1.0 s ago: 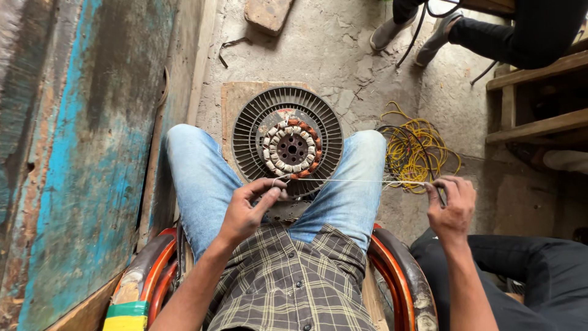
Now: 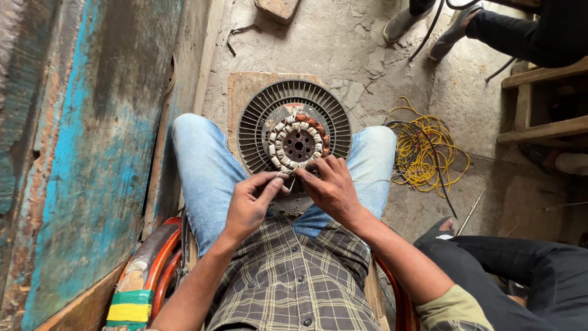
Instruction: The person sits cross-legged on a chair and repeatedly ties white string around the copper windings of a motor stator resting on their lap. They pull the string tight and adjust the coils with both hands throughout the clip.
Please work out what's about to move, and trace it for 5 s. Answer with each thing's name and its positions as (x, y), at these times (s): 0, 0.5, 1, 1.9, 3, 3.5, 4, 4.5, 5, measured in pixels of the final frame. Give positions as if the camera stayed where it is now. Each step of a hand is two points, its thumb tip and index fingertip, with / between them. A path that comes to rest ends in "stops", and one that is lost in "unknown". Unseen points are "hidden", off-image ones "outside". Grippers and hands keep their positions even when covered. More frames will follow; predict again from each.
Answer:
white string: (292, 182) (360, 178) (359, 175) (305, 141) (317, 216) (308, 189) (308, 188) (306, 188) (304, 192)
left hand: (280, 182)/(286, 176) (290, 175)/(296, 171) (287, 155)/(290, 143) (300, 175)/(302, 165) (302, 181)/(305, 171) (302, 183)/(306, 171) (300, 178)/(303, 175) (301, 180)/(304, 173) (297, 186)/(302, 180)
right hand: (303, 181)/(296, 168) (303, 185)/(299, 178) (304, 185)/(303, 179) (306, 158)/(309, 150) (340, 246)/(336, 243) (308, 199)/(311, 194) (295, 215)/(298, 220) (296, 217)/(297, 218) (302, 220)/(303, 223)

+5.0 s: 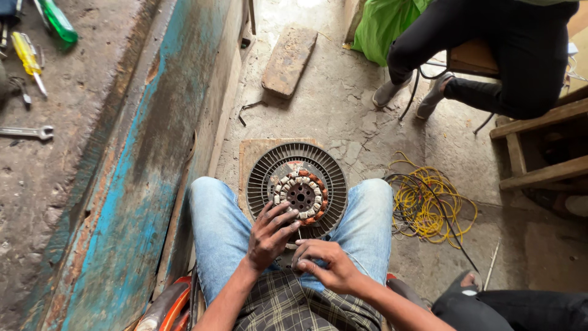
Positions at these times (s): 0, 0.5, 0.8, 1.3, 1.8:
white string: (300, 236) (298, 235) (312, 253) (299, 247) (284, 249)
left hand: (295, 230)/(299, 225) (312, 261)/(309, 252) (304, 274)/(304, 256) (251, 249)/(256, 255) (276, 256)/(280, 252)
right hand: (299, 264)/(300, 266) (320, 247)/(319, 251) (390, 214)/(384, 219) (341, 249)/(342, 243) (293, 254)/(295, 245)

